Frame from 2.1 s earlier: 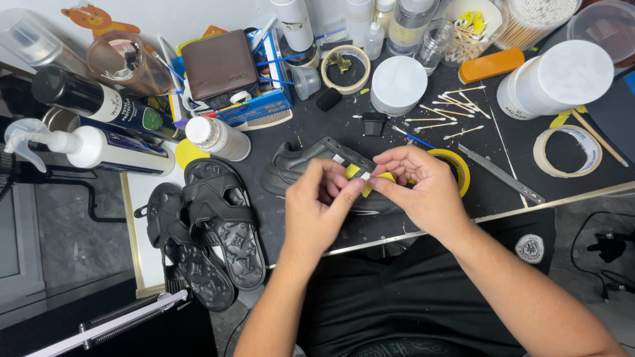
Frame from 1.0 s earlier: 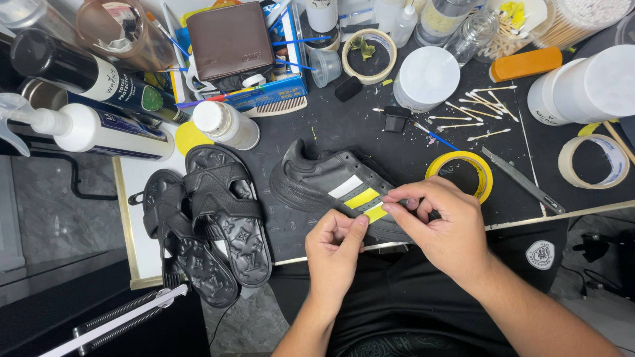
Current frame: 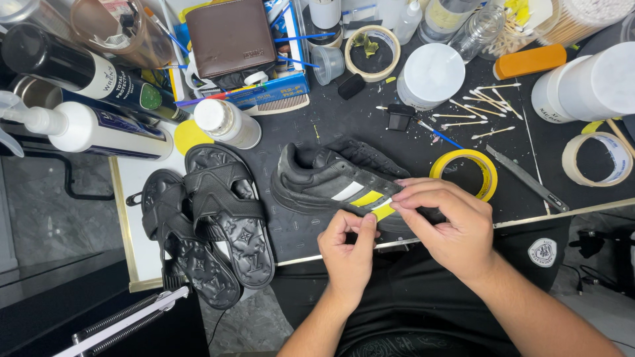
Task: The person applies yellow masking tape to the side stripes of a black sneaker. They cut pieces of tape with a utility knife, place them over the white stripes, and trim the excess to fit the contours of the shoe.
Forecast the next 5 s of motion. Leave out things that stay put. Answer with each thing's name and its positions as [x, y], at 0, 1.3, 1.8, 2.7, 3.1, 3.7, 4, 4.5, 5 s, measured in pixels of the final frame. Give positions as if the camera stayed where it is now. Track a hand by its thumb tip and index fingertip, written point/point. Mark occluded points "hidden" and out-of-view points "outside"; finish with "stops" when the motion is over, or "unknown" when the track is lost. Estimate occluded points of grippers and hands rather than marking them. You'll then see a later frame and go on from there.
strip of yellow tape: [383, 211] [387, 216] [385, 216] [388, 218] [390, 218] [393, 215] [393, 214] [396, 212] [388, 200]
right hand: [398, 205]/[405, 200] [400, 207]/[413, 202] [394, 208]/[403, 198] [391, 217]/[403, 202] [389, 219]/[402, 202] [383, 219]/[406, 198] [380, 219]/[405, 196] [385, 217]/[406, 194] [406, 201]/[398, 182]

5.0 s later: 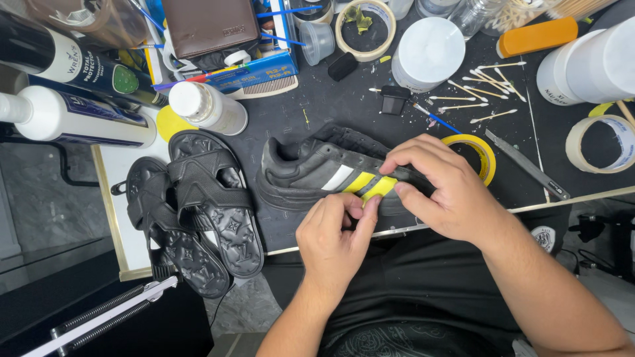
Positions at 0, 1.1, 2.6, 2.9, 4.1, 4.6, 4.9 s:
black sneaker with side stripes: [352, 173] [356, 173] [376, 183] [370, 183] [360, 184] stops
gray utility knife: [528, 166] [528, 166] [519, 160] [513, 171] [416, 176] stops
left hand: [373, 198]/[355, 208] [379, 201]/[367, 207] [381, 183]/[369, 170] [376, 179]/[361, 166] [374, 164]/[360, 162] stops
right hand: [399, 190]/[391, 170] [390, 187]/[382, 172] [501, 162]/[514, 140] [494, 168]/[501, 147] [416, 190]/[405, 166] [417, 191]/[408, 168] [423, 192]/[415, 170]

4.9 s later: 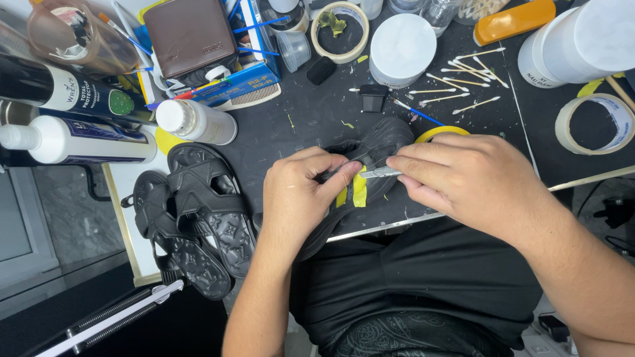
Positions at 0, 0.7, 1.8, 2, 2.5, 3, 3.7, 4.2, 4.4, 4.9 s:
black sneaker with side stripes: [345, 184] [349, 183] [339, 190] [335, 189] [326, 188] [327, 174] [336, 166] stops
gray utility knife: [399, 171] [409, 169] [397, 158] [401, 160] [388, 157] [402, 163] [419, 181] [423, 169] [416, 174] [415, 181]
strip of yellow tape: [359, 187] [359, 185] [349, 187] [352, 188] [349, 188] [351, 170] [361, 172] stops
left hand: [358, 167]/[348, 163] [355, 169]/[351, 149] [345, 156]/[339, 143] [324, 145]/[316, 137] [358, 217]/[344, 235] [357, 201]/[349, 207] [353, 203]/[349, 202] [359, 199]/[348, 212] [357, 200]/[337, 220] [358, 199]/[339, 220]
right hand: [407, 187]/[397, 165] [415, 180]/[406, 161] [358, 186]/[384, 148] [360, 177]/[389, 155] [355, 169]/[386, 156] [367, 173]/[396, 158] [396, 194]/[390, 159] [402, 196]/[395, 158] [415, 188]/[411, 158] [400, 203]/[379, 172]

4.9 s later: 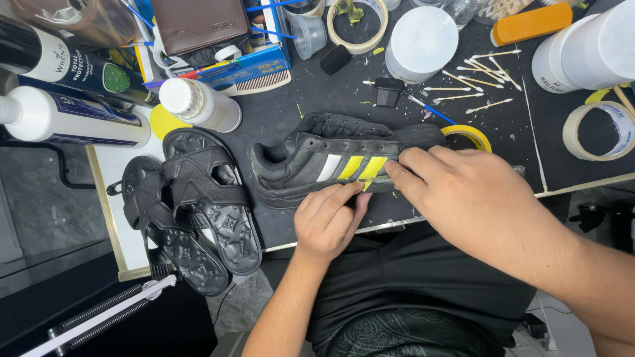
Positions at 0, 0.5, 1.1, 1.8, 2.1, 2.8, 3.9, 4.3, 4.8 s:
gray utility knife: [437, 176] [434, 183] [435, 185] [433, 188] [433, 187] [437, 184] [419, 179] [429, 157] [429, 146]
small yellow tape offcut: hidden hidden hidden hidden hidden hidden [362, 185] [362, 199] [359, 195]
left hand: [368, 193]/[349, 214] [369, 194]/[349, 218] [368, 191]/[343, 224] [368, 191]/[343, 222] [364, 189]/[346, 218] [363, 186]/[345, 216] [354, 189]/[335, 219] [356, 206]/[345, 215] [354, 211]/[355, 197]
right hand: [417, 198]/[396, 165] [419, 203]/[391, 167] [422, 205]/[394, 169] [416, 208]/[392, 172] [416, 208]/[392, 172] [422, 206]/[400, 172] [424, 192]/[418, 161] [404, 165]/[414, 148] [390, 158]/[400, 124]

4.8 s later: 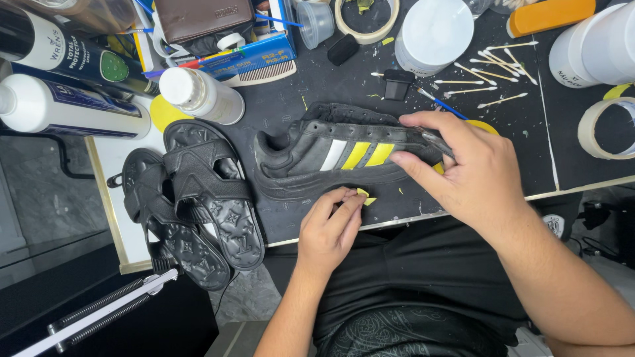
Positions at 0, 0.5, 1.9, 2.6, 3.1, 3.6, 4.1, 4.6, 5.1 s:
black sneaker with side stripes: [352, 152] [348, 153] [348, 161] [347, 160] [341, 155] [342, 131] stops
gray utility knife: [439, 145] [409, 139] [403, 157] [406, 155] [432, 151] [515, 195] [507, 196] [510, 186] [481, 200]
yellow masking tape roll: [467, 149] [467, 149] [467, 149] [467, 149] [467, 149] [467, 149] [476, 159] [474, 158] [477, 154]
strip of yellow tape: [380, 155] [377, 159] [383, 162] [381, 160] [372, 146] [362, 113] stops
left hand: [358, 210]/[360, 196] [367, 208]/[355, 206] [373, 199]/[375, 183] [376, 197]/[377, 173] [376, 187]/[363, 153] [396, 185]/[385, 172] [458, 195]/[445, 192] [432, 199]/[428, 192] [452, 208]/[429, 199]
right hand: [397, 156]/[408, 121] [374, 158]/[392, 127] [384, 167]/[376, 129] [395, 161]/[372, 119] [401, 165]/[395, 122] [492, 198]/[488, 177] [480, 197]/[471, 180] [492, 188]/[482, 171] [478, 213]/[484, 191]

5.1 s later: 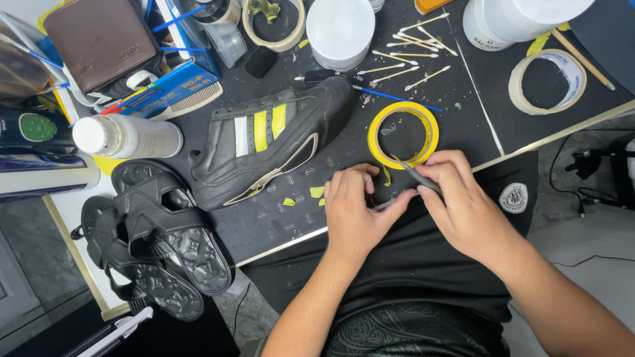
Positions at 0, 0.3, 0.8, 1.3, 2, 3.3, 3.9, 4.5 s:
gray utility knife: [423, 178] [413, 183] [411, 178] [435, 163] [444, 157] [469, 142] [501, 144] [479, 145]
yellow masking tape roll: [404, 135] [403, 137] [400, 136] [411, 131] [414, 132] [437, 162] [436, 159] [433, 120]
thin yellow tape scrap: [387, 177] [382, 171] [369, 171] [373, 171] [372, 146] [372, 146] [372, 146] hidden
left hand: [398, 191]/[371, 187] [381, 179]/[366, 183] [370, 177]/[357, 182] [378, 186]/[374, 171] [404, 171]/[397, 160] [410, 184]/[416, 173] [415, 191]/[416, 181] [407, 163]/[399, 158]
right hand: [423, 191]/[423, 169] [420, 195]/[412, 178] [420, 195]/[406, 174] [423, 176]/[425, 149] [425, 171]/[419, 151] [443, 170]/[437, 157] [469, 180]/[454, 159] [457, 162]/[449, 144]

